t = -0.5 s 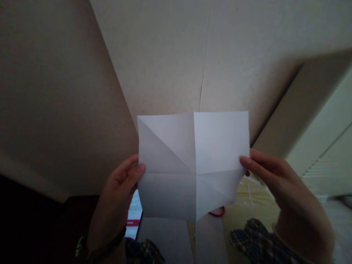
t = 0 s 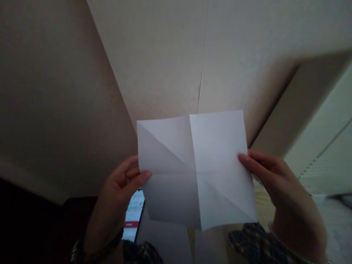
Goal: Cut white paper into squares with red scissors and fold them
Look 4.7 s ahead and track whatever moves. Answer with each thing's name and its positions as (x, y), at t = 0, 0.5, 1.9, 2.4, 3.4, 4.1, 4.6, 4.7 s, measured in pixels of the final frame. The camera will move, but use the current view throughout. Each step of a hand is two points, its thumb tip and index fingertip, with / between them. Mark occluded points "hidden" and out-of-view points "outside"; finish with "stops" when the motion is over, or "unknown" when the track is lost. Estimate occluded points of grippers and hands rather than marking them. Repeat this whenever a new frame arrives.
creased white paper square: (196, 171) (198, 172) (198, 170) (199, 172) (202, 177) (182, 192) (187, 200) (188, 197)
left hand: (155, 172)/(149, 161) (155, 170)/(152, 162) (156, 172)/(151, 161) (153, 166)/(147, 154) (178, 176)/(178, 178) (171, 173)/(173, 177) (176, 175)/(176, 180) (177, 176)/(177, 180)
right hand: (232, 159)/(231, 166) (235, 157)/(236, 169) (235, 159)/(241, 174) (237, 156)/(235, 167) (215, 160)/(219, 176) (210, 168)/(207, 174) (200, 174)/(196, 174) (198, 178)/(194, 177)

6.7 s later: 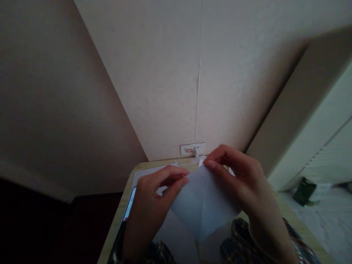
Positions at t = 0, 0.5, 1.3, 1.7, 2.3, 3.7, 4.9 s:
creased white paper square: (203, 202) (206, 192) (200, 191) (194, 202) (189, 202) (187, 203) (188, 212)
left hand: (187, 178)/(191, 181) (182, 179)/(190, 186) (171, 177)/(179, 181) (180, 180)/(185, 182) (176, 178)/(180, 184) (175, 177)/(174, 176) (180, 181)/(186, 190)
right hand: (206, 159)/(208, 171) (207, 160)/(208, 170) (203, 162)/(206, 178) (193, 175)/(201, 191) (190, 177)/(193, 186) (196, 179)/(202, 196) (193, 178)/(198, 186)

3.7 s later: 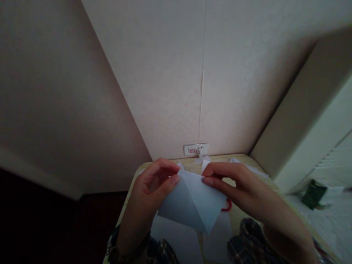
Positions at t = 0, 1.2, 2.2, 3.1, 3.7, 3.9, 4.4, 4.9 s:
creased white paper square: (191, 201) (192, 210) (198, 199) (200, 195) (197, 198) (194, 198) (195, 184) (200, 203)
left hand: (179, 176)/(178, 175) (184, 180)/(190, 188) (187, 173)/(192, 159) (186, 179)/(190, 176) (189, 180)/(191, 187) (190, 181)/(192, 190) (162, 165)/(158, 163) (162, 177)/(178, 174)
right hand: (200, 178)/(206, 194) (197, 177)/(202, 184) (194, 176)/(198, 182) (199, 171)/(200, 179) (193, 177)/(200, 191) (192, 182)/(199, 192) (210, 162)/(218, 175) (208, 161)/(213, 170)

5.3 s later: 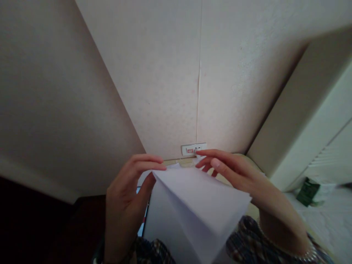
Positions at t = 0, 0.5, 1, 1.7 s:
creased white paper square: (202, 205) (189, 170) (184, 177) (194, 189)
left hand: (157, 169)/(166, 173) (155, 166)/(159, 165) (155, 164)/(155, 158) (168, 171)/(171, 165)
right hand: (207, 159)/(195, 157) (214, 157)/(211, 161) (207, 164)/(202, 156) (211, 161)/(211, 153)

